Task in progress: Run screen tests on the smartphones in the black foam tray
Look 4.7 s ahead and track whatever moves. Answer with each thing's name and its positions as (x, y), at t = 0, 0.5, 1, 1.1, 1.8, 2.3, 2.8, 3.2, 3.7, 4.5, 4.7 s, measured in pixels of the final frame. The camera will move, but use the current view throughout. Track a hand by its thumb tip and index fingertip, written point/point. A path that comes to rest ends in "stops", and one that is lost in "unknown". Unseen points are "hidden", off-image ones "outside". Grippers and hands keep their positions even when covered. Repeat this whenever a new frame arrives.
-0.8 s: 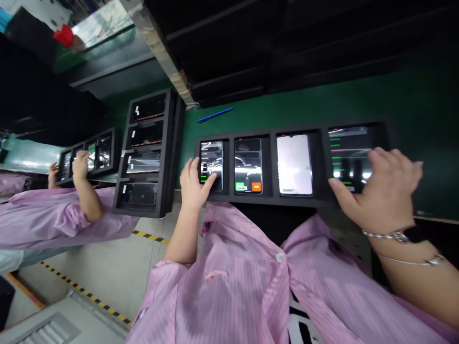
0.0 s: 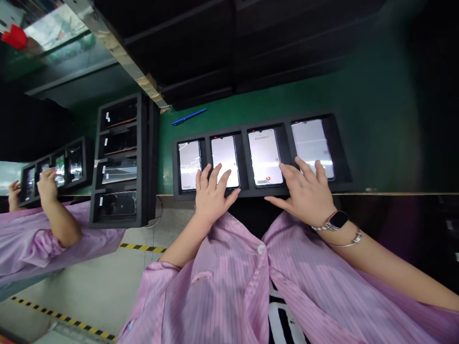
blue pen: (190, 117) (190, 117) (190, 117) (190, 117) (190, 117) (190, 117) (190, 117) (190, 117) (187, 112) (326, 185) (313, 185)
blue pen cap: (178, 122) (178, 122) (178, 122) (178, 122) (178, 122) (178, 122) (178, 122) (178, 122) (179, 138) (182, 174) (175, 174)
left hand: (238, 189)/(230, 172) (238, 188)/(231, 172) (237, 187)/(231, 168) (237, 187)/(232, 168) (195, 192)/(177, 173) (200, 190)/(198, 179) (184, 158)/(174, 144) (182, 144)/(176, 134) (184, 123)/(186, 120) (185, 178)/(188, 178) (176, 172)/(177, 173)
right hand: (266, 196)/(280, 163) (268, 195)/(277, 167) (315, 179)/(335, 153) (313, 179)/(334, 153) (317, 182)/(328, 161) (317, 185)/(344, 156) (330, 149)/(342, 129) (323, 142)/(324, 133) (333, 138)/(331, 136) (301, 180)/(316, 187) (287, 177)/(305, 185)

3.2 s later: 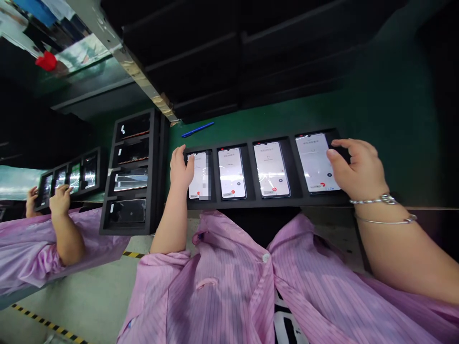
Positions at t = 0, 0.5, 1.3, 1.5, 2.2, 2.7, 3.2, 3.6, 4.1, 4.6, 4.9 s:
blue pen: (199, 129) (197, 123) (334, 195) (321, 195) (310, 198) (263, 201) (261, 202) (220, 201) (219, 203) (218, 195) (218, 189)
blue pen cap: (187, 134) (189, 148) (192, 182) (185, 181) (186, 183) (186, 184) (187, 185) (186, 188) (189, 189) (198, 192) (200, 192)
left hand: (191, 153)/(185, 143) (193, 133)/(195, 130) (195, 185)/(197, 185) (185, 180)/(186, 180) (193, 180)/(188, 179) (196, 184)/(190, 180) (198, 185)/(193, 182) (193, 186)/(192, 182) (191, 189)/(196, 187) (200, 191)/(201, 186) (202, 193)/(204, 188)
right hand: (330, 152)/(330, 144) (340, 149)/(338, 147) (308, 190)/(324, 197) (295, 186)/(313, 195) (285, 189)/(302, 196) (248, 196)/(259, 201) (243, 196)/(257, 201) (209, 199)/(219, 200) (210, 201)/(220, 203) (204, 194)/(219, 191) (200, 191)/(214, 189)

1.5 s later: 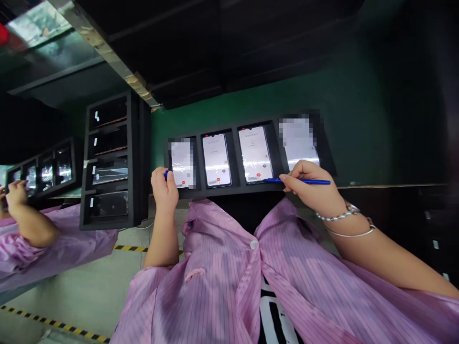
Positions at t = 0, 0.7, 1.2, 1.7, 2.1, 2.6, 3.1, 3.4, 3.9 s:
blue pen: (298, 182) (288, 184) (246, 190) (243, 191) (202, 192) (202, 195) (198, 186) (200, 180) (192, 178)
blue pen cap: (166, 174) (168, 175) (168, 177) (168, 178) (168, 181) (171, 182) (180, 184) (182, 184) (179, 187)
left hand: (167, 172)/(169, 173) (176, 173)/(171, 172) (179, 176)/(174, 173) (181, 177)/(176, 174) (176, 179)/(176, 175) (174, 182)/(180, 179) (183, 184)/(185, 178) (186, 185)/(188, 180) (186, 190)/(188, 186)
right hand: (275, 174)/(292, 182) (265, 177)/(282, 183) (232, 186)/(242, 190) (226, 187)/(240, 190) (192, 191)/(203, 191) (193, 193)/(204, 195) (184, 186)/(202, 182) (181, 183)/(197, 180) (168, 184)/(188, 179)

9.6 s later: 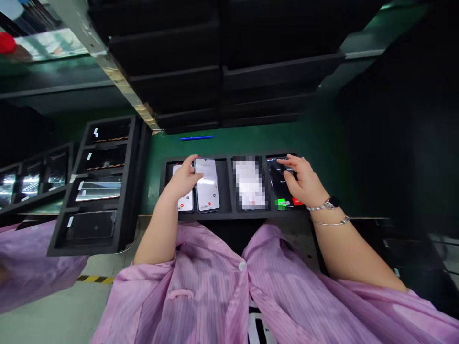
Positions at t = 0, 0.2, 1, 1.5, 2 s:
right hand: (285, 173)/(280, 162) (280, 170)/(273, 162) (284, 192)/(279, 179) (290, 203)/(283, 192) unknown

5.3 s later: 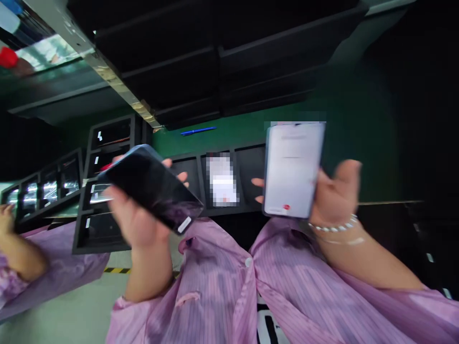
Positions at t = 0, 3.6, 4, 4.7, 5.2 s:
smartphone with white label: hidden (209, 177) (221, 181) stops
right hand: (326, 154)/(270, 150) (302, 200)/(303, 186) (261, 214)/(259, 194) (260, 213)/(265, 190) (257, 214)/(258, 192)

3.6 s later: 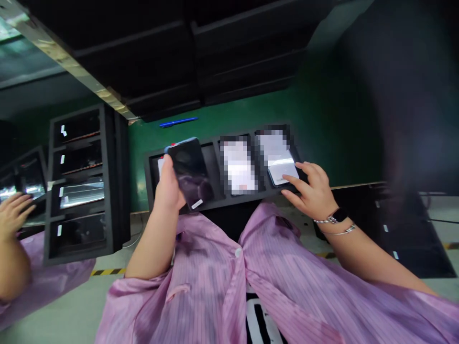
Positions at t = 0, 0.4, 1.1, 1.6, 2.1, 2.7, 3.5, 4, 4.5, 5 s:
smartphone with white label: (191, 174) (204, 177) stops
left hand: (166, 152)/(186, 148) (203, 188)/(192, 168) (186, 216)/(176, 205) (196, 215)/(190, 203) (209, 210)/(204, 198) (175, 217)/(166, 206) (214, 253)/(205, 228) (208, 190)/(197, 174) (211, 204)/(197, 183) (215, 208)/(203, 186)
right hand: (283, 191)/(284, 178) (245, 208)/(243, 188) (245, 207)/(248, 184) (241, 208)/(241, 186) (269, 200)/(277, 179) (268, 201)/(273, 178) (282, 235)/(269, 210) (243, 182)/(247, 166) (239, 200)/(237, 180) (235, 204)/(235, 184)

